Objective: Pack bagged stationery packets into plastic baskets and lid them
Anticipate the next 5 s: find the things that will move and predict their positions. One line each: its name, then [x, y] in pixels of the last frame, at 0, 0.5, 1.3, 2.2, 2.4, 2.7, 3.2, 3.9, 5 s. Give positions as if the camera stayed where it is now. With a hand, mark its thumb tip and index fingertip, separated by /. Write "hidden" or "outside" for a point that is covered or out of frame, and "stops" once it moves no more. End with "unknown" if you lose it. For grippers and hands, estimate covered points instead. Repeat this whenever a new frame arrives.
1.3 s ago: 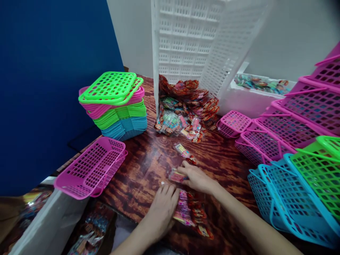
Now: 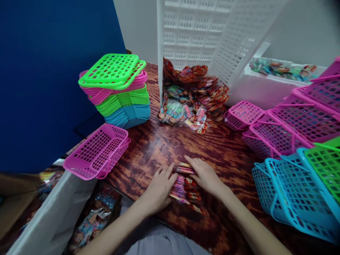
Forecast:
stack of pink stationery packets: [182, 191] [182, 190] [183, 190] [183, 190] [183, 190] [183, 190] [183, 190] [183, 190] [177, 181]
small bunch of pink and yellow packets: [185, 169] [185, 167] [209, 165] [205, 165] [210, 167] [212, 171] [207, 169] [210, 157] hidden
left hand: [168, 196]/[179, 176] [167, 195]/[179, 176] [167, 194]/[180, 176] [165, 195]/[179, 176] [167, 194]/[179, 176] [168, 193]/[179, 176] [167, 194]/[179, 175] [169, 194]/[180, 176] [172, 195]/[175, 165]
right hand: [193, 174]/[184, 157] [190, 172]/[183, 158] [208, 156]/[196, 152] [208, 155]/[196, 151] [208, 160]/[198, 155] [207, 163]/[205, 163] [204, 162]/[202, 166] [212, 146]/[208, 148] [179, 194]/[170, 170]

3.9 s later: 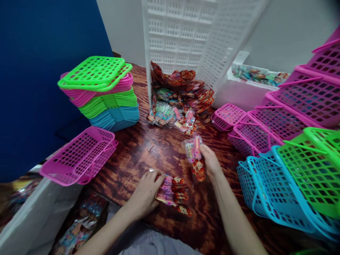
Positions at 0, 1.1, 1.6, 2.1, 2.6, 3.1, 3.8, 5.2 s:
pink plastic basket: [80, 156] [80, 156] [80, 156] [131, 164] [182, 172] [185, 175] [184, 176] [191, 179]
stack of pink stationery packets: [171, 192] [165, 183] [161, 181] [186, 172] [183, 170] [186, 176] [187, 181] [185, 178]
left hand: [155, 197]/[167, 178] [159, 197]/[162, 166] [138, 190]/[143, 163] unknown
right hand: [196, 147]/[194, 149] [167, 197]/[158, 173] [167, 195]/[157, 172] [181, 179]/[181, 158] [175, 168]/[180, 146] [178, 169]/[180, 158] [180, 169]/[179, 167] [184, 168]/[188, 154]

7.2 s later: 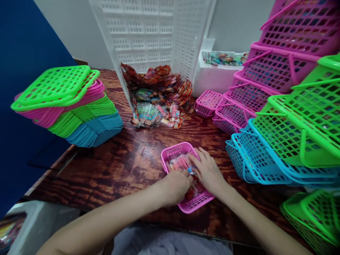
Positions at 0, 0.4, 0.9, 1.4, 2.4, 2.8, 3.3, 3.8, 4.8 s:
pink plastic basket: [187, 176] [189, 176] [189, 176] [201, 159] [216, 139] stops
stack of pink stationery packets: [185, 171] [184, 169] [187, 166] [196, 153] [214, 141] stops
left hand: [185, 186]/[189, 183] [166, 161]/[167, 152] [167, 169]/[170, 157] [184, 158]/[178, 142] [144, 124]/[140, 119] [147, 120]/[141, 116] [157, 116]/[152, 108] [157, 118]/[153, 109] [150, 114]/[143, 107]
right hand: [197, 165]/[190, 155] [182, 179]/[176, 168] [179, 177]/[173, 170] [193, 162]/[184, 151] [188, 127]/[185, 125] [174, 110]/[183, 109] [169, 105]/[179, 104] unknown

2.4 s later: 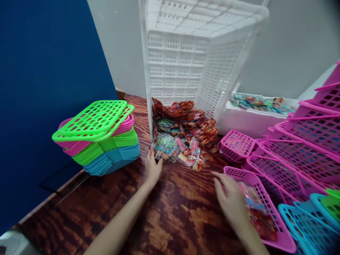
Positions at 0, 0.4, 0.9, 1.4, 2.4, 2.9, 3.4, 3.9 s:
loose heap of green and pink packets: [174, 150] [174, 150] [175, 151] [178, 151] [172, 151] [169, 175] [173, 204] [170, 199]
left hand: [161, 159]/[158, 152] [165, 155]/[160, 149] [176, 150]/[172, 141] [175, 152]/[172, 141] [168, 147]/[163, 139] [164, 183]/[162, 176] [164, 231]/[165, 215] [160, 226]/[176, 209]
right hand: [216, 179]/[210, 173] [196, 147]/[205, 147] [190, 139]/[200, 139] unknown

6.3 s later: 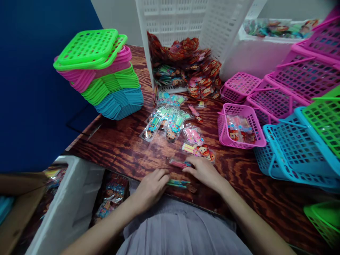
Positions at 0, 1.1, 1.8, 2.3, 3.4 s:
left hand: [166, 183]/[169, 181] [169, 182]/[173, 181] [171, 178]/[175, 178] stops
right hand: [186, 168]/[187, 168] [190, 182]/[183, 174] [199, 142]/[198, 139] [197, 130]/[199, 132] [192, 163]/[189, 158]

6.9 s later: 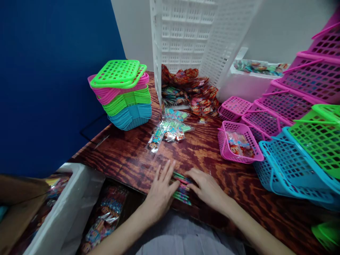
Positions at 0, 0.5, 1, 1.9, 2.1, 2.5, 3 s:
small bunch of green packets: [182, 128] [182, 128] [185, 121] [187, 166] [189, 170] [191, 170] [192, 173]
left hand: [171, 192]/[181, 182] [184, 186]/[184, 180] [180, 182]/[183, 178] [174, 190]/[183, 177] [173, 192]/[183, 178] [175, 191]/[185, 179] [176, 190]/[187, 177]
right hand: [188, 185]/[183, 181] [191, 139]/[189, 141] [189, 111]/[188, 112] [197, 172]/[185, 159] [198, 178]/[188, 158] [202, 178]/[191, 169] [201, 180]/[194, 171]

